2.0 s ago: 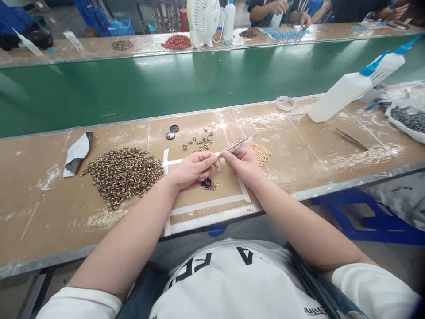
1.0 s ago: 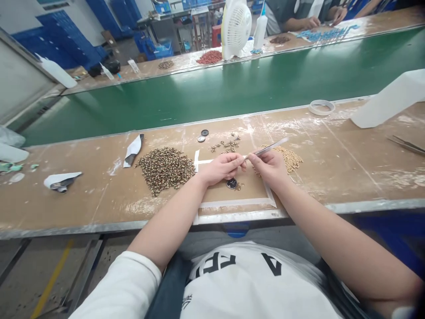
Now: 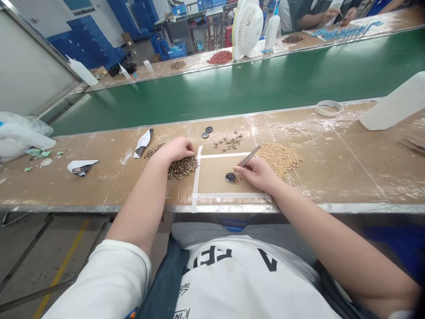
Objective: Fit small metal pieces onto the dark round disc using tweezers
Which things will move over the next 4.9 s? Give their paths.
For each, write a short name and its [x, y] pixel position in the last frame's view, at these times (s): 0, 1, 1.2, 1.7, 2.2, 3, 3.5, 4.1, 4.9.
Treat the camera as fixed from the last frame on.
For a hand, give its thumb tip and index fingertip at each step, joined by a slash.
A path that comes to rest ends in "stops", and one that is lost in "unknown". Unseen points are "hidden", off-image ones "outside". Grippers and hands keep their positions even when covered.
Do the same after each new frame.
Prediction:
metal tweezers: [248, 159] [243, 161] [264, 149] [268, 142] [267, 144] [266, 144] stops
small bronze metal piece: hidden hidden [229, 140] [239, 150] [240, 154] stops
left hand: [194, 156]/[193, 156] [205, 144]/[207, 141] [227, 142]/[229, 140] [240, 152]/[239, 148] [239, 154]/[239, 153] stops
right hand: [235, 168]/[235, 172] [231, 171]/[233, 173] [243, 155]/[243, 160] [251, 144]/[250, 154] [250, 144]/[249, 152] [250, 145]/[249, 154] [247, 147]/[247, 154] stops

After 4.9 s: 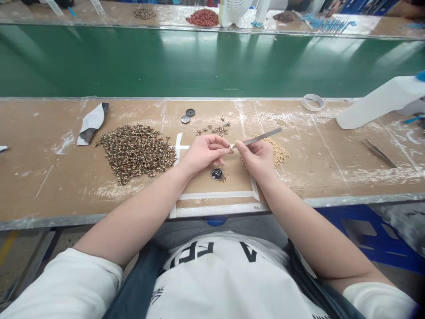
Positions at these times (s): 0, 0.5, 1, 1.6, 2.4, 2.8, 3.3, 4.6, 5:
metal tweezers: [258, 138] [276, 135] [257, 142] [262, 147] [260, 144] [254, 156] [252, 156] [258, 144] [243, 150]
small bronze metal piece: [231, 151] [214, 140] [211, 134] [229, 149] [231, 148] hidden hidden hidden hidden
left hand: [233, 151]/[228, 148] [214, 143]/[214, 141] [210, 137]/[207, 135] [229, 145]/[231, 154] [232, 147]/[228, 155] [231, 144]/[228, 152] [233, 145]/[228, 154] [224, 142]/[222, 150] [168, 136]/[167, 138]
right hand: [237, 142]/[234, 150] [253, 136]/[249, 147] [242, 148]/[245, 154] [239, 150]/[235, 148] [237, 148]/[233, 148] [234, 153]/[231, 147] [235, 153]/[231, 148] [235, 149]/[234, 152] [224, 160]/[223, 164]

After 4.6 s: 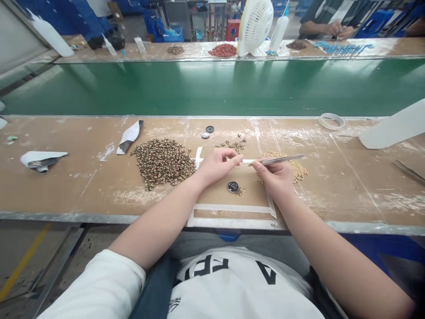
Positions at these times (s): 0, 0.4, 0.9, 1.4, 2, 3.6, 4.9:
metal tweezers: [276, 160] [260, 166] [251, 170] [252, 169] [252, 170] hidden [281, 152]
small bronze metal piece: hidden hidden hidden hidden [203, 137] [252, 157] [253, 161]
left hand: [243, 157]/[241, 164] [190, 149]/[189, 151] [196, 144]/[201, 142] [176, 138]/[177, 138] [203, 140]/[200, 140] [253, 157]/[253, 155] [255, 161]/[252, 159]
right hand: [254, 164]/[252, 166] [242, 174]/[241, 177] [237, 180]/[237, 184] stops

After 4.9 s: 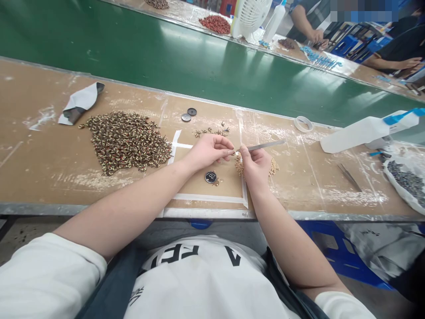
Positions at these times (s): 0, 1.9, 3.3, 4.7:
metal tweezers: [260, 146] [283, 152] [270, 170] [265, 156]
small bronze metal piece: [233, 152] [215, 142] [239, 159] hidden
left hand: [235, 153]/[233, 150] [212, 144]/[211, 145] [243, 157]/[234, 170] [236, 143]/[234, 158]
right hand: [242, 146]/[239, 152] [264, 151]/[255, 161] [245, 167]/[244, 166] [240, 153]/[239, 154]

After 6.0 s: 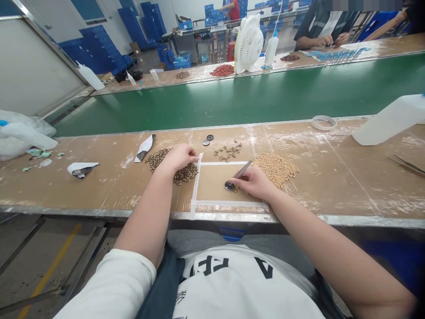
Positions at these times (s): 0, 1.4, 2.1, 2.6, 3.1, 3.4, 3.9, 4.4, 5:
metal tweezers: [242, 171] [269, 148] [266, 149] [267, 149] [267, 149] [268, 150] [278, 144] [285, 143] [259, 124]
small bronze metal piece: hidden hidden [247, 159] [246, 158] [245, 157] [245, 156] [234, 151] [239, 152] hidden
left hand: [199, 160]/[196, 161] [243, 151]/[242, 152] [247, 158]/[242, 154] [246, 157]/[241, 154] [247, 157]/[238, 154] [247, 157]/[237, 154] [234, 152]/[233, 149] [239, 152]/[238, 150] [231, 142]/[231, 141]
right hand: [230, 181]/[230, 184] [255, 146]/[258, 161] [252, 148]/[257, 160] [252, 148]/[255, 159] [252, 148]/[255, 160] [252, 149]/[254, 160] [266, 142]/[265, 161] [277, 137]/[273, 136] [255, 119]/[257, 126]

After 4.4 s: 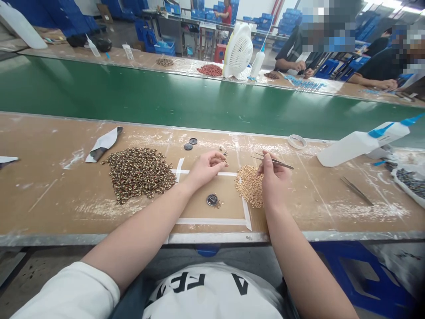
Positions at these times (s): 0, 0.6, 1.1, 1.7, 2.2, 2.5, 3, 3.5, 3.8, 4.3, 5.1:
metal tweezers: [274, 161] [247, 135] [243, 133] [241, 134] [240, 136] [248, 141] [247, 149] [251, 155] stops
left hand: [226, 164]/[225, 161] [219, 152]/[218, 150] [215, 146]/[213, 146] [215, 146]/[212, 147] [217, 146]/[216, 143] [220, 153]/[224, 155] [226, 151]/[224, 160] [226, 154]/[226, 163] stops
right hand: [268, 155]/[262, 151] [243, 130]/[244, 137] [240, 129]/[240, 135] [239, 130]/[239, 136] [241, 128]/[239, 137] [246, 135]/[243, 143] [246, 144]/[242, 151] [250, 150]/[245, 154] stops

